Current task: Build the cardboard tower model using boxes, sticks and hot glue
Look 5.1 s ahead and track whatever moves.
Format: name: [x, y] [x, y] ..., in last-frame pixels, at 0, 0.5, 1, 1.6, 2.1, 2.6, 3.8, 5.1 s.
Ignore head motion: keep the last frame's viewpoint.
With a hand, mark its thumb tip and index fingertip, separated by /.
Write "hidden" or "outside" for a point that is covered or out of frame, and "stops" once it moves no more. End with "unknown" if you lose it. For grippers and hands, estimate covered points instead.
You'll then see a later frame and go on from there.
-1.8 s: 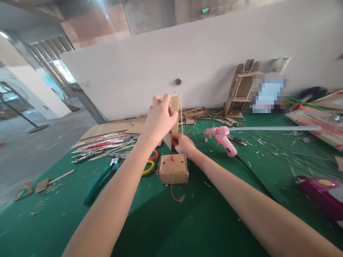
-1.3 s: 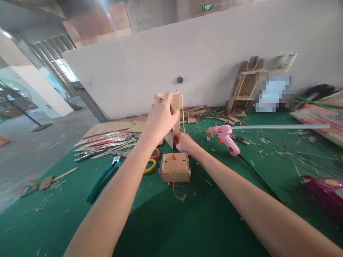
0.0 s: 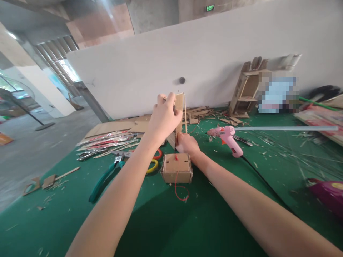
left hand: [175, 112]/[179, 102] [176, 112]/[179, 103] [175, 111]/[179, 102] [174, 110]/[177, 103] [170, 109]/[174, 100] [171, 110]/[176, 101] [171, 111]/[173, 99] [177, 121]/[163, 90]
right hand: [177, 141]/[177, 140] [177, 140]/[177, 140] [177, 142]/[176, 143] [178, 141]/[177, 144] [193, 140]/[190, 138] [189, 139]/[188, 140] [189, 138]/[188, 141] [189, 141]/[185, 144]

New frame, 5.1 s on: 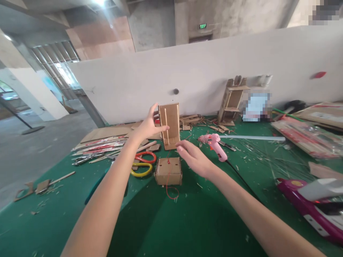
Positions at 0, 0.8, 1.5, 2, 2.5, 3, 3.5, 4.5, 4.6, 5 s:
small cardboard box marked F4 with red wire: [169, 171] [173, 162] [174, 163] [174, 163] [174, 162] [177, 159] [179, 152] [184, 154] stops
left hand: [169, 129]/[158, 103] [172, 163]/[178, 153] [175, 158]/[175, 159] [176, 159]/[174, 162] [175, 163]/[170, 164] [180, 158]/[170, 161] [182, 154]/[175, 160] [181, 158]/[179, 154] [181, 159]/[179, 158] [182, 164]/[177, 149]
right hand: [179, 147]/[176, 150] [185, 170]/[180, 149] [185, 169]/[179, 150] [185, 169]/[178, 150] [186, 168]/[176, 154] [186, 159]/[183, 160] [189, 155]/[186, 158] [215, 155]/[232, 163] [217, 150]/[232, 155] [212, 145]/[216, 150]

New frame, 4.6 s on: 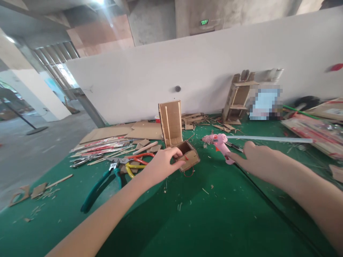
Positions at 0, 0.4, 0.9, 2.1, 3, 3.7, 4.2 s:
small cardboard box marked F4 with red wire: [186, 156] [186, 157] [181, 155] stops
pink hot glue gun: [221, 142] [220, 141] [228, 155] [219, 163] [219, 166] stops
left hand: [185, 162]/[182, 160] [186, 168]/[180, 151] [182, 159]/[172, 143] stops
right hand: [224, 151]/[242, 158] [218, 146]/[223, 151] [219, 157]/[216, 167] [211, 167]/[219, 180] [210, 171]/[220, 184] stops

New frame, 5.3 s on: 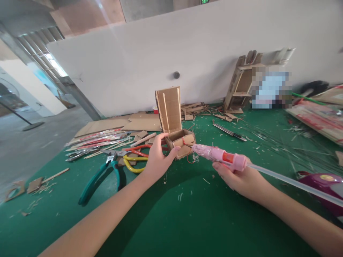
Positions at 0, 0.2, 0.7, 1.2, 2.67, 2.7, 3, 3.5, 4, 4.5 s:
small cardboard box marked F4 with red wire: [181, 143] [181, 143] [181, 141] [187, 139] stops
pink hot glue gun: [223, 157] [223, 157] [225, 155] [217, 156] stops
left hand: [178, 147]/[169, 135] [179, 148]/[170, 135] [176, 152]/[175, 135] [175, 154]/[188, 146] stops

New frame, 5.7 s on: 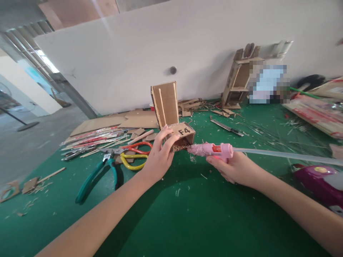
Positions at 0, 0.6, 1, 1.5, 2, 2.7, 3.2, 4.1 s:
pink hot glue gun: [214, 151] [214, 150] [214, 150] [214, 150] [213, 150] [212, 148] [212, 149] [219, 144]
right hand: [206, 158]/[225, 173] [206, 158]/[226, 173] [206, 157]/[225, 172] [205, 157]/[223, 172] [205, 156]/[221, 170] [204, 155]/[220, 168] [205, 156]/[223, 172] [212, 150]/[221, 166]

